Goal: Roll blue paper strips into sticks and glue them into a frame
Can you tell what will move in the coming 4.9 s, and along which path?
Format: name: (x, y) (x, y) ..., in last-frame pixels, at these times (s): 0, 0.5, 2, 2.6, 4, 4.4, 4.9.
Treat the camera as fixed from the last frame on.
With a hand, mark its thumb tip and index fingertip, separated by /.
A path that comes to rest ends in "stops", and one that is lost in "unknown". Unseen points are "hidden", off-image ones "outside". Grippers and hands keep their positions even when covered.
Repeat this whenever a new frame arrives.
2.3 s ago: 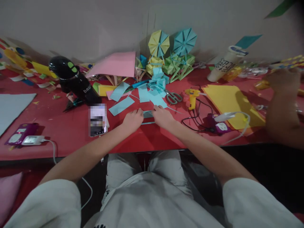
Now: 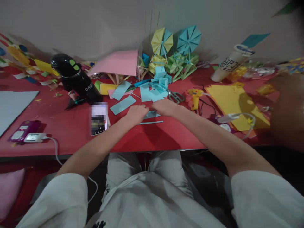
left hand: (142, 112)/(146, 113) (140, 113)/(143, 114) (139, 116)/(140, 117) (141, 120)/(143, 114) (137, 115)/(140, 115) (136, 117)/(140, 116) (136, 118)/(139, 118)

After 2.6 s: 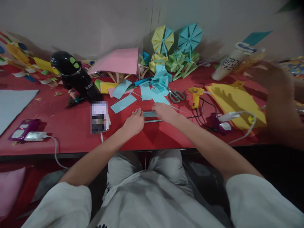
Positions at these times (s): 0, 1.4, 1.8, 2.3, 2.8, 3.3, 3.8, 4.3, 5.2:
left hand: (142, 119)/(143, 113) (137, 113)/(141, 113) (136, 115)/(140, 115) stops

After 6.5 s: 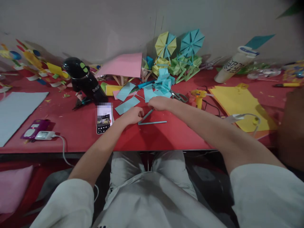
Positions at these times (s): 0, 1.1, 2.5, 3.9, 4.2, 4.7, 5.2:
yellow hot glue gun: (199, 96) (199, 96) hidden (161, 97) (161, 97) (161, 100) (161, 103)
left hand: (141, 119)/(143, 118) (146, 115)/(150, 109) stops
right hand: (156, 108)/(152, 110) (152, 104)/(147, 106) unknown

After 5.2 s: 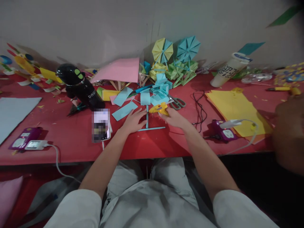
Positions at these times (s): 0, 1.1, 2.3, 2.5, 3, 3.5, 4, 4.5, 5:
yellow hot glue gun: (160, 109) (160, 116) (162, 121) (166, 120) (183, 107) (196, 97) stops
left hand: (146, 121)/(149, 113) (146, 121)/(149, 112) (146, 121)/(149, 112) (147, 121)/(149, 112) (147, 121)/(150, 112) (146, 121)/(149, 112) (147, 121)/(152, 112) (140, 120)/(150, 114) (136, 119)/(147, 113)
right hand: (159, 114)/(161, 115) (160, 121)/(161, 121) (162, 127)/(165, 129) (167, 128)/(168, 130) unknown

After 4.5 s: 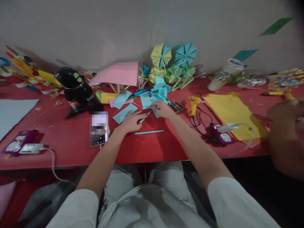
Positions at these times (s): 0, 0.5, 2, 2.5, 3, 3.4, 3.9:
left hand: (139, 124)/(148, 117) (134, 122)/(146, 116) (136, 122)/(140, 122) (137, 124)/(140, 124) (136, 124)/(140, 125) (139, 125)/(141, 124) (142, 127)/(142, 119)
right hand: (153, 107)/(148, 107) (152, 114)/(149, 115) (151, 117)/(148, 120) (155, 118)/(150, 118) (161, 119)/(153, 117) (159, 118)/(153, 117) (151, 125)/(143, 119)

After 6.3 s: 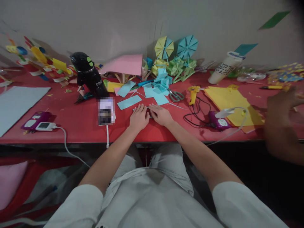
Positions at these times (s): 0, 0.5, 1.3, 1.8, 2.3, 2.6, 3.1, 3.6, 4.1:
right hand: (152, 112)/(148, 107) (151, 112)/(146, 108) (160, 108)/(155, 101) (160, 109)/(155, 102) (154, 111)/(149, 105) stops

